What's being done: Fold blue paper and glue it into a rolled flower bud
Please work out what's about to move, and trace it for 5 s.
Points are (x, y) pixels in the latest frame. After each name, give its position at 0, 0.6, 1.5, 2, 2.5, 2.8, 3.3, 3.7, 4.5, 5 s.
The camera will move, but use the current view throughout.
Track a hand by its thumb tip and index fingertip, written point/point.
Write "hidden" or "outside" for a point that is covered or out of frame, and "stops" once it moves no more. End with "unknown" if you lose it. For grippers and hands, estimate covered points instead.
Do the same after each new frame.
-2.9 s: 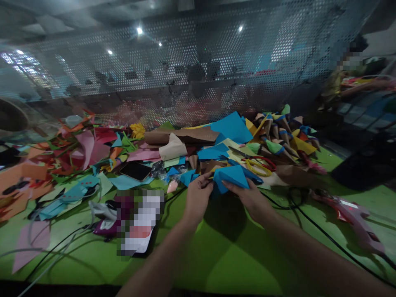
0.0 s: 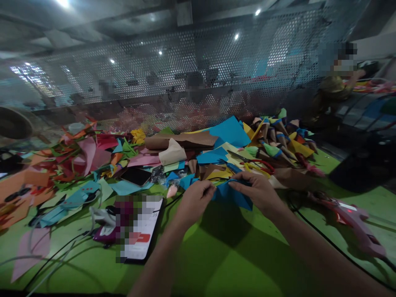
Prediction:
blue folded paper: (231, 193) (215, 167) (229, 170) (227, 170) (227, 170) (225, 169) (224, 169) (231, 168) (239, 166) (230, 175)
left hand: (216, 188)/(214, 198) (205, 174)/(208, 181) (221, 183)/(224, 189) (218, 182)/(221, 184) (220, 183)/(223, 182) (220, 184)/(223, 182) (217, 183)/(220, 186) (223, 185)/(221, 185) (220, 188)/(219, 193) (215, 182)/(211, 192)
right hand: (229, 184)/(230, 183) (224, 181)/(225, 181) (224, 182)/(233, 189) (223, 182)/(226, 185) (223, 182)/(230, 188) (223, 182)/(228, 188) (221, 181)/(229, 185) (225, 180)/(230, 182) (231, 176)/(240, 182) (220, 185)/(221, 183)

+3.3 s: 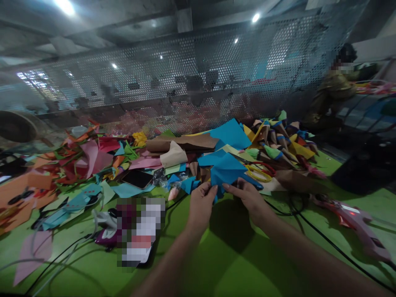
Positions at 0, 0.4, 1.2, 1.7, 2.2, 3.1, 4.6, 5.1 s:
blue folded paper: (225, 172) (232, 170) (240, 168) (231, 177) (226, 186) (233, 194) (229, 191) (228, 193)
left hand: (219, 185)/(221, 188) (224, 187)/(222, 187) (221, 190)/(221, 195) (217, 184)/(213, 194) (215, 186)/(216, 192) (215, 188)/(215, 198) (213, 184)/(218, 187) (219, 186)/(225, 186)
right hand: (223, 183)/(230, 187) (226, 182)/(232, 185) (232, 179)/(241, 185) (221, 188)/(222, 185) (227, 185)/(229, 171) (233, 180)/(235, 182) (237, 191)/(232, 179) (231, 189)/(228, 181)

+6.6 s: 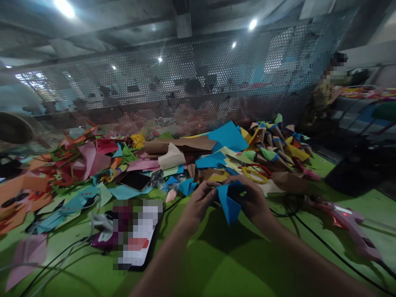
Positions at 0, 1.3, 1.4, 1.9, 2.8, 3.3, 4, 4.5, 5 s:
blue folded paper: (229, 202) (222, 189) (222, 192) (223, 180) (223, 182) (222, 195) (226, 208) (229, 211) (230, 210)
left hand: (221, 188)/(221, 189) (208, 188)/(211, 183) (209, 190)/(215, 184) (220, 189)/(222, 183) (217, 192)/(223, 187) (215, 194)/(223, 191) (219, 195)/(222, 197) stops
right hand: (227, 191)/(227, 187) (240, 180)/(235, 170) (225, 192)/(222, 180) (227, 188)/(219, 181) (225, 191)/(218, 187) (224, 190)/(221, 190) (223, 193)/(225, 191) (224, 191)/(225, 193) (224, 189)/(227, 195)

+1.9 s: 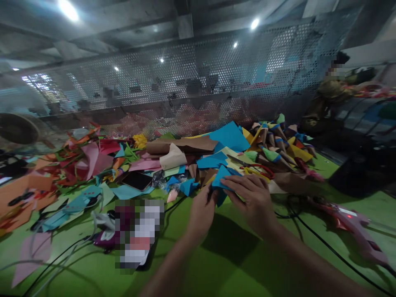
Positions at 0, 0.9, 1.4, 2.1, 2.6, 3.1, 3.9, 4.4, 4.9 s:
blue folded paper: (223, 181) (224, 183) (223, 196) (227, 209) (229, 212) (231, 210) (222, 196) (221, 199) (223, 194)
left hand: (220, 190)/(223, 183) (218, 192)/(224, 187) (216, 194)/(224, 192) (220, 195)/(223, 197) (220, 196)/(224, 199) (219, 195)/(222, 200) (213, 189)/(214, 186) (213, 187)/(210, 187) (209, 189)/(212, 188)
right hand: (228, 189)/(220, 182) (226, 191)/(219, 188) (225, 190)/(222, 191) (224, 193)/(226, 192) (225, 191)/(226, 194) (224, 189)/(228, 196) (234, 179)/(228, 181) (237, 186)/(235, 182) (242, 172)/(231, 174)

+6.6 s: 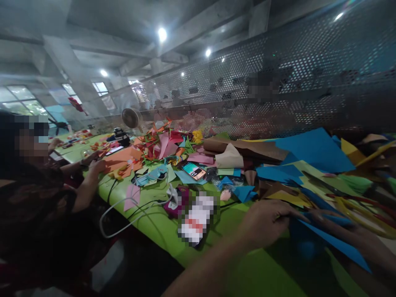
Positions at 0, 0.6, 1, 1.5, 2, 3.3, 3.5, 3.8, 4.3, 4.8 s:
blue folded paper: (319, 237) (317, 232) (314, 229) (306, 225) (310, 232) (313, 234) (315, 235) (318, 236) (297, 211) (313, 218)
left hand: (287, 219)/(315, 222) (283, 215)/(309, 219) (281, 211)/(303, 215) (289, 209)/(292, 207) (291, 214)/(297, 214) (289, 215)/(298, 218) (289, 216)/(299, 219) (290, 217)/(302, 220) (276, 204)/(284, 200) (296, 211)/(297, 202)
right hand: (310, 216)/(309, 215) (326, 205)/(323, 209) (345, 203)/(343, 208) (342, 204)/(329, 203) (342, 202)/(350, 224) (332, 207)/(339, 224) (335, 206)/(338, 222) (339, 206)/(346, 224) (318, 227)/(311, 203) (314, 209)/(312, 213)

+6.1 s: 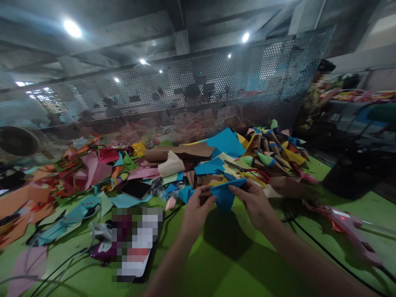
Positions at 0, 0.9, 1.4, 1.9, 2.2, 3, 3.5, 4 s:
blue folded paper: (225, 195) (224, 222) (224, 228) (217, 216) (217, 218) (209, 198) stops
left hand: (216, 195)/(214, 189) (221, 212)/(218, 218) (221, 219)/(215, 218) (215, 208)/(212, 210) (216, 202)/(214, 207) (208, 192)/(209, 194) (205, 191)/(205, 192) (207, 193)/(205, 198)
right hand: (229, 186)/(231, 184) (221, 207)/(220, 205) (221, 212)/(220, 211) (216, 205)/(219, 208) (219, 204)/(222, 206) (224, 189)/(229, 199) (229, 184)/(226, 191) (221, 195)/(221, 195)

